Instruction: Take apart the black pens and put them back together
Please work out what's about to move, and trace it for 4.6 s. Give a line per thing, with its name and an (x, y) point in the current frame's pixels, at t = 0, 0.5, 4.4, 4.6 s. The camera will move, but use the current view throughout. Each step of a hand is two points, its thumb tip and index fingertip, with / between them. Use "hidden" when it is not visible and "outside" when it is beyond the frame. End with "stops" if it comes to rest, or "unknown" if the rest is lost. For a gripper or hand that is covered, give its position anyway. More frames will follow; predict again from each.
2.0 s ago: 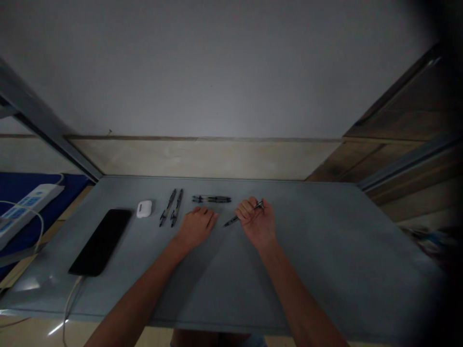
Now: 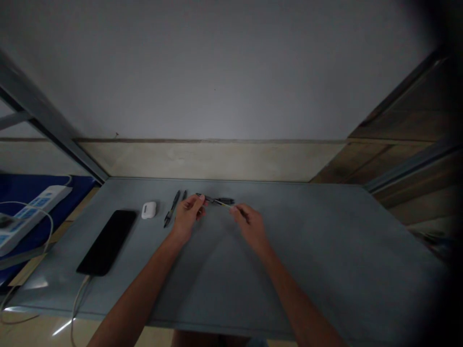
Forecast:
black retractable pen: (216, 201) (205, 202) (190, 205) (190, 205)
black retractable pen: (218, 202) (218, 202) (220, 218) (219, 216)
left hand: (204, 196)/(206, 204) (206, 198)/(205, 204) (209, 219)/(219, 212) (212, 219)/(218, 212)
right hand: (233, 208)/(231, 214) (221, 218)/(217, 215) unknown

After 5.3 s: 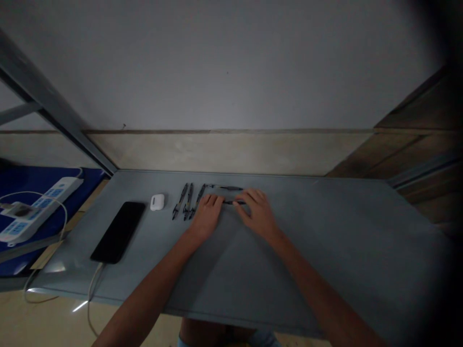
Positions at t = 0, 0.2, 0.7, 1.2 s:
right hand: (237, 204)/(236, 202) (237, 208)/(231, 200) (237, 212)/(234, 211) (236, 211)/(234, 211)

